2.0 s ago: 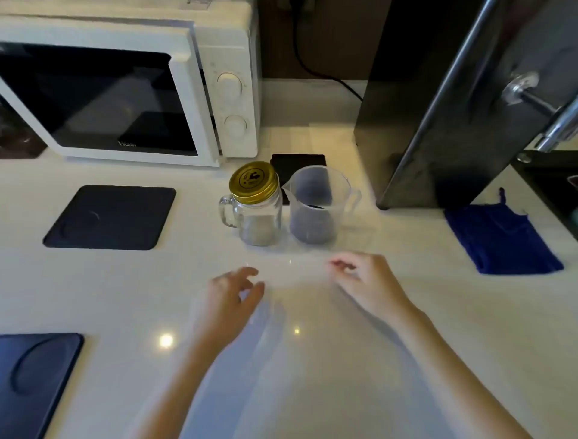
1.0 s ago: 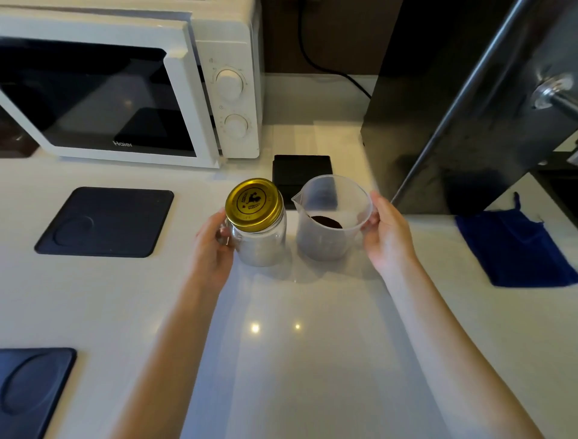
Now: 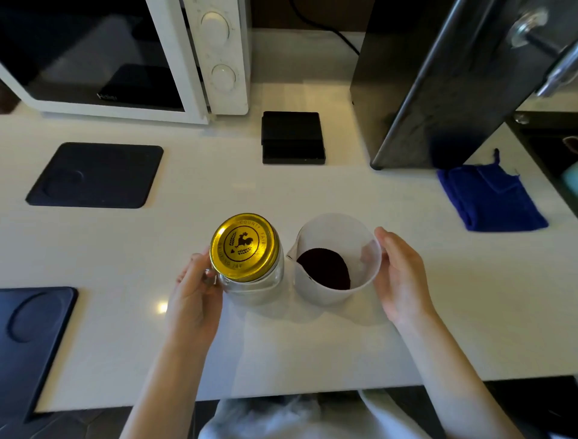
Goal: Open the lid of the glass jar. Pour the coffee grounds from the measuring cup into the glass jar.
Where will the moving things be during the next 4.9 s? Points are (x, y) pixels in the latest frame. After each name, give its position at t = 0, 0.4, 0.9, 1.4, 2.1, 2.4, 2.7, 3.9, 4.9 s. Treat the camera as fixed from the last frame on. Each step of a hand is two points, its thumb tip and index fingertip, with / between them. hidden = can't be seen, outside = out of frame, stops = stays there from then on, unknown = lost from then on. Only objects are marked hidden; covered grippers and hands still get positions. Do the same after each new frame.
glass jar with handle: (251, 273) (254, 268) (254, 268) (254, 268) (254, 268) (254, 268) (254, 268) (250, 264) (293, 260)
gold metal jar lid: (245, 246) (245, 245) (245, 245) (283, 164) (290, 206) (292, 211) (287, 211) stops
translucent plastic measuring cup: (334, 258) (335, 259) (335, 259) (335, 259) (335, 259) (335, 259) (335, 259) (334, 257) (344, 177)
left hand: (218, 254)/(223, 256) (195, 258)/(223, 260) (221, 282)/(220, 264) (223, 284)/(221, 262) (228, 279)/(223, 262) (226, 280)/(220, 266) (223, 281)/(219, 269) (212, 243)/(223, 262) (272, 223)/(269, 263)
right hand: (374, 232)/(390, 256) (345, 212)/(340, 201) (236, 288)/(213, 216) (286, 185)/(272, 156) (292, 233)/(285, 184) (296, 235)/(287, 195) (303, 201)/(302, 177) (369, 227)/(375, 253) (338, 118)/(368, 138)

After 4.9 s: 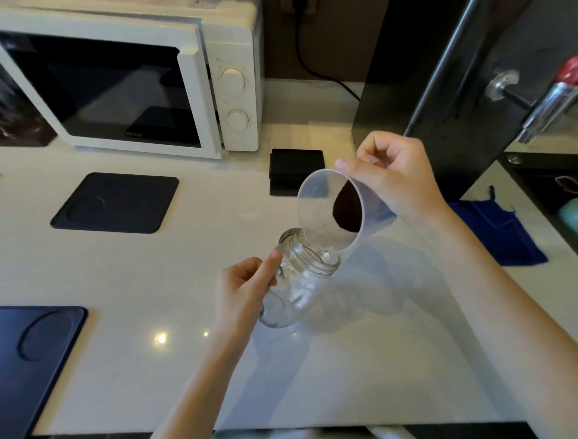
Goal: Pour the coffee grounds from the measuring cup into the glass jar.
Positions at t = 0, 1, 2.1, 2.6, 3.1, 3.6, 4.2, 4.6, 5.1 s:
glass jar with handle: (295, 285) (302, 269) stops
left hand: (277, 250)/(273, 288) (286, 236)/(284, 270) (285, 236)/(279, 272) stops
right hand: (338, 157)/(364, 175) (308, 169)/(332, 169) (303, 172)/(325, 170) (303, 173)/(324, 170) (302, 171)/(322, 169) (299, 175)/(321, 171) (294, 177)/(319, 173) stops

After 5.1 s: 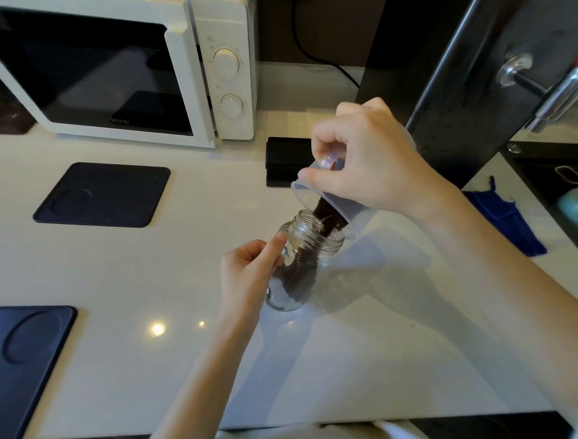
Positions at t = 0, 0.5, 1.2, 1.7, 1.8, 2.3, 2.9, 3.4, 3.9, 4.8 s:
glass jar with handle: (301, 262) (300, 263) (300, 262) (300, 262) (300, 262) (302, 261) (301, 261) (300, 261) (291, 264) (271, 272)
translucent plastic measuring cup: (343, 196) (343, 196) (344, 190) (345, 187) (344, 188) (348, 180) (343, 182) (337, 194) (354, 196) (354, 263)
left hand: (283, 232)/(279, 267) (283, 232)/(277, 270) (282, 232)/(276, 274) (281, 232)/(277, 272) (282, 232)/(277, 272) (283, 232)/(277, 271) (280, 232)/(276, 271) (279, 233)/(271, 274) (261, 235)/(249, 272) (239, 259)/(228, 281)
right hand: (296, 170)/(320, 164) (293, 171)/(320, 167) (293, 173)/(318, 169) (292, 175)/(316, 170) (293, 174)/(316, 171) (288, 175)/(310, 173) (287, 175)/(310, 174) (292, 172)/(318, 169) (366, 147)/(385, 166) (383, 240)/(397, 261)

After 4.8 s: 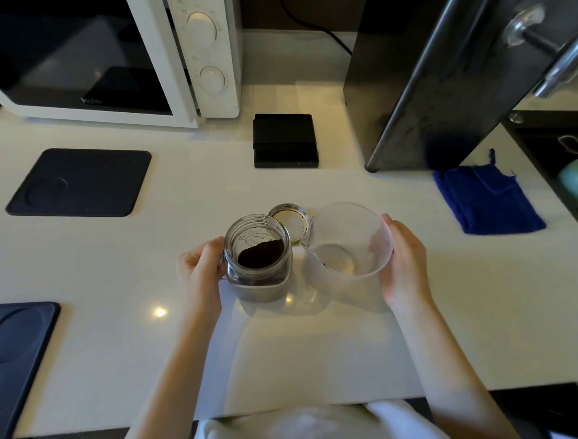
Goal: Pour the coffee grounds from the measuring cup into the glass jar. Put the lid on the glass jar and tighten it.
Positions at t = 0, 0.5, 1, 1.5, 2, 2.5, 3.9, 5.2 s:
gold metal jar lid: (289, 223) (289, 223) (289, 223) (284, 202) (276, 160) (252, 237) (171, 323) (166, 348)
left hand: (225, 248)/(213, 272) (196, 258)/(215, 246) (238, 305)/(206, 260) (241, 304)/(212, 264) (242, 307)/(215, 264) (270, 291)/(244, 220) (272, 287)/(248, 229) (274, 283)/(246, 228)
right hand: (377, 222)/(392, 244) (363, 181)/(360, 192) (300, 227)/(276, 186) (300, 232)/(277, 195) (296, 199)/(280, 147) (305, 243)/(266, 174) (229, 292)/(239, 217) (240, 273)/(258, 213)

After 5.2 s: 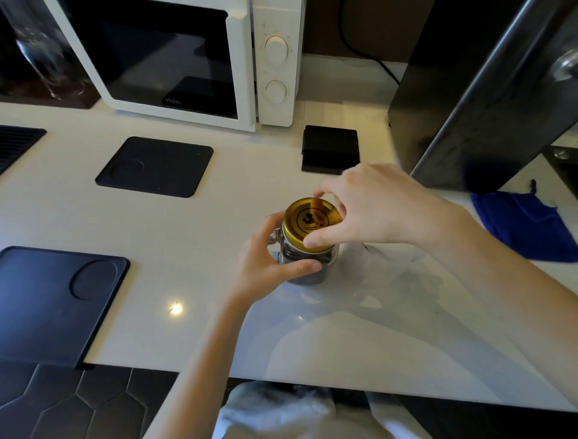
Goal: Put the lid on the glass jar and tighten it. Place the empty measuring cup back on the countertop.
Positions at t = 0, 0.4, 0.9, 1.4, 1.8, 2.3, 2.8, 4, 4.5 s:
glass jar with handle: (308, 251) (309, 251) (308, 250) (307, 250) (307, 242) (308, 193) (310, 166) stops
gold metal jar lid: (312, 224) (312, 223) (313, 224) (311, 223) (311, 213) (313, 164) (312, 136) stops
translucent plastic measuring cup: (386, 257) (386, 257) (386, 257) (386, 257) (386, 257) (386, 257) (386, 257) (378, 252) (379, 221)
left hand: (321, 261)/(300, 213) (321, 261)/(300, 212) (322, 261)/(299, 213) (322, 261)/(301, 214) (322, 245)/(304, 207) (321, 190)/(306, 161) (319, 163)/(309, 136) (299, 250)/(288, 221) (301, 249)/(289, 221)
right hand: (301, 241)/(316, 199) (303, 241)/(328, 214) (308, 252)/(303, 187) (303, 256)/(301, 199) (294, 240)/(306, 193) (296, 179)/(310, 149) (299, 151)/(312, 126) (441, 236)/(426, 242) (423, 207)/(410, 214)

